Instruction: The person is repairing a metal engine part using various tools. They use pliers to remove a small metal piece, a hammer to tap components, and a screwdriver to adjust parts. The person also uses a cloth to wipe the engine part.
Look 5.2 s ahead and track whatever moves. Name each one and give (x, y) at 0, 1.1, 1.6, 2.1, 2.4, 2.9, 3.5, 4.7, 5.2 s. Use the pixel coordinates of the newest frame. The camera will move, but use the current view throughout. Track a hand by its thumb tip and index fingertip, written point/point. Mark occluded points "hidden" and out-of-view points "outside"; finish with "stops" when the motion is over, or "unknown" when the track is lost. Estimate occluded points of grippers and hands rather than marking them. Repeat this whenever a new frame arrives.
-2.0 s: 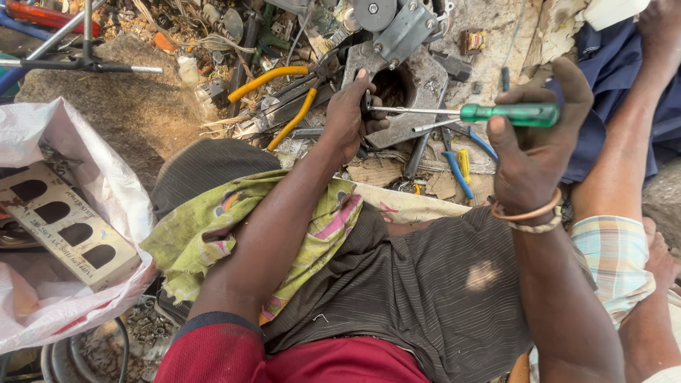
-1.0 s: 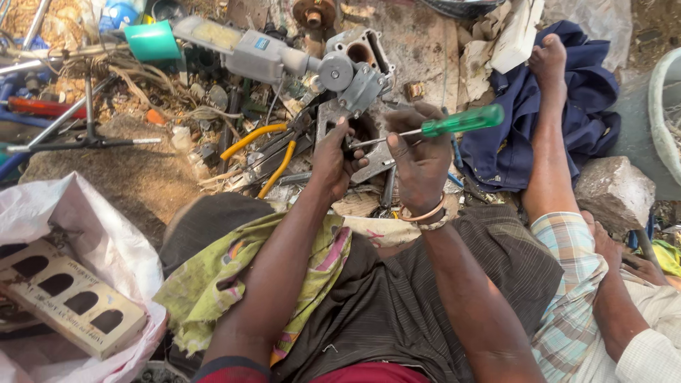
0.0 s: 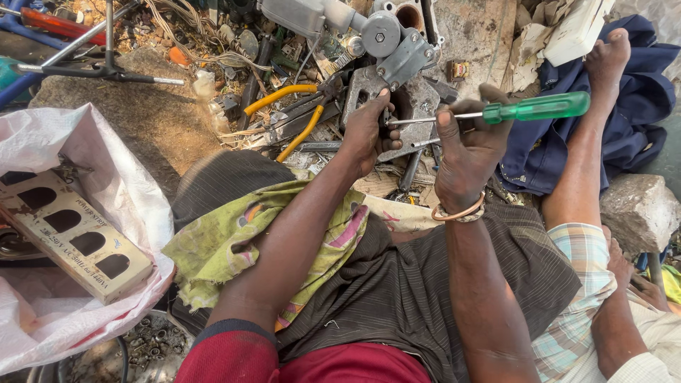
green-handled screwdriver: (490, 114) (411, 122) (422, 119) (418, 121) (385, 150) (426, 117) (487, 164) (498, 161) (496, 161)
small black component: (385, 123) hidden hidden hidden hidden (407, 113) (379, 121) stops
left hand: (382, 92)/(389, 109) (393, 93)/(398, 114) (396, 94)/(396, 114) (393, 88)/(394, 99) (399, 96)/(393, 88) (398, 89)/(411, 99) (378, 82)/(376, 106) (383, 88)/(378, 106) (384, 88)/(380, 107)
right hand: (443, 117)/(489, 88) (396, 128)/(402, 130) (400, 123)/(405, 124) (372, 116)/(372, 118) (327, 149)/(337, 131) (402, 132)/(423, 112) (490, 166)/(519, 148) (523, 169)/(567, 170) (518, 171)/(555, 172)

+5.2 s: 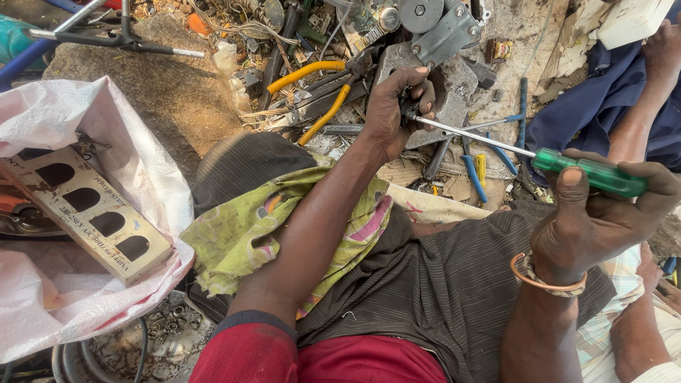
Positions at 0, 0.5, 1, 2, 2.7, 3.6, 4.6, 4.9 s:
green-handled screwdriver: (541, 159) (493, 194) (521, 146) (519, 132) (539, 100) (542, 97) (581, 79) (519, 131)
small black component: (410, 110) (405, 114) (397, 105) (397, 105) (402, 103) (402, 105) (401, 104) (408, 109)
left hand: (420, 69)/(413, 91) (423, 77)/(410, 103) (407, 64)/(402, 87) (403, 66)/(399, 86) (405, 66)/(405, 82) (407, 66)/(405, 87) (404, 66)/(404, 87) (420, 78)/(415, 88)
right hand: (566, 172)/(609, 176) (510, 192)/(484, 186) (549, 157)/(554, 137) (551, 145)/(568, 127) (492, 110)/(533, 84) (481, 102)/(528, 74) (529, 100)/(536, 88) (501, 117)/(516, 108)

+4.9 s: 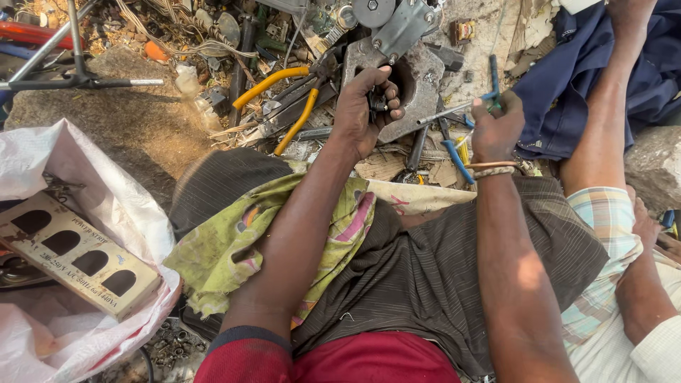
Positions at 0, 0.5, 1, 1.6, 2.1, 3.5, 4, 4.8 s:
green-handled screwdriver: (492, 107) (505, 109) stops
small black component: (377, 102) (381, 104) hidden hidden (387, 81) (379, 104) (375, 96) (412, 108)
small copper piece: hidden hidden (426, 88) (446, 91) (419, 137) (396, 114) (415, 144) hidden
left hand: (383, 69)/(381, 80) (382, 87)/(390, 71) (407, 73)/(409, 82) (404, 64)/(411, 74) (373, 39)/(408, 47) (383, 81)/(415, 61) (378, 73)/(414, 56) (406, 80)/(429, 51)
right hand: (473, 95)/(486, 84) (391, 106)/(392, 101) (437, 104)/(433, 93) (448, 86)/(444, 82) (395, 123)/(398, 107) (389, 121)/(404, 117) (418, 136)/(411, 125) (420, 110)/(414, 99)

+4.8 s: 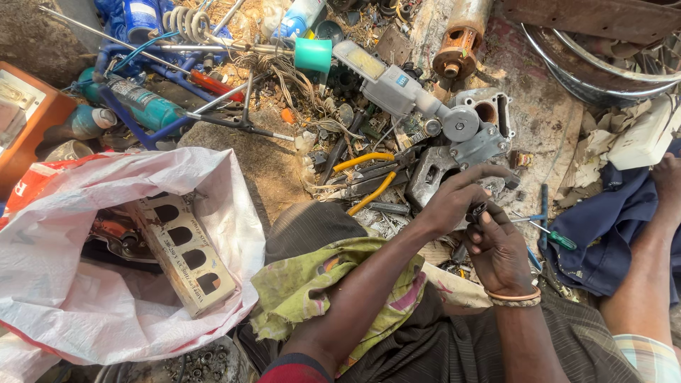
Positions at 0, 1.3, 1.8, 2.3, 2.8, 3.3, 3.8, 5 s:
small copper piece: hidden hidden (499, 260) (529, 289) (530, 302) hidden hidden hidden
left hand: (479, 192)/(502, 175) (375, 135)/(387, 127) (370, 142)/(384, 141) (374, 146)/(386, 150) (384, 148)/(395, 153) (404, 152)/(411, 156) (433, 332)/(420, 315) (453, 276)/(447, 260)
right hand: (482, 218)/(477, 207) (469, 270)/(464, 261) (510, 274)/(502, 252) (536, 306)/(544, 284) (551, 322)/(539, 299) outside/(608, 330) outside (672, 253)/(675, 249)

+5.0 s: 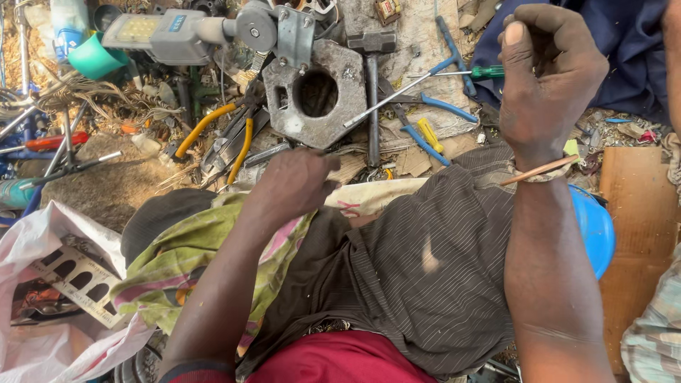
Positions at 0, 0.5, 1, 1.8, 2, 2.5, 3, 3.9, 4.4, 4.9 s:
steel hammer: (372, 81) (372, 81) (372, 81) (372, 81) (372, 81) (372, 81) (372, 81) (385, 76) (426, 16) (400, 53)
small silver metal piece: hidden hidden hidden (286, 102) (233, 74) (244, 76) (255, 78) (320, 110) (337, 93) (353, 76)
blue T-handle socket wrench: (410, 86) (410, 86) (410, 86) (410, 86) (410, 86) (410, 86) (395, 107) (371, 108) stops
right hand: (515, 31)/(518, 22) (504, 19)/(510, 13) (495, 14)/(497, 7) (400, 84)/(407, 59) (349, 145)/(355, 107) (293, 172)/(300, 163) (388, 110)/(396, 106) (377, 108)/(384, 101) (404, 47)/(415, 42) (404, 98)/(418, 102)

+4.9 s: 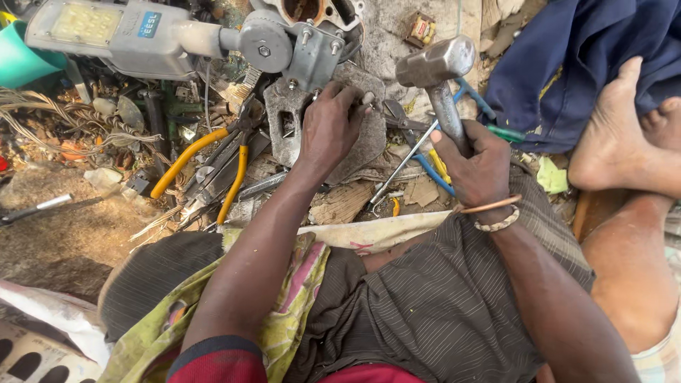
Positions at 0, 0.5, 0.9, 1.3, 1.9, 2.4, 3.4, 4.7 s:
steel hammer: (442, 94) (423, 97) (420, 102) (402, 112) (418, 102) (401, 101) (425, 99) (444, 96)
right hand: (434, 137)/(444, 139) (426, 137)/(435, 132) (425, 140)/(438, 129) (410, 144)/(430, 142) (422, 139)/(440, 126) (409, 137)/(423, 133) (423, 134)/(438, 122) (433, 134)/(451, 117)

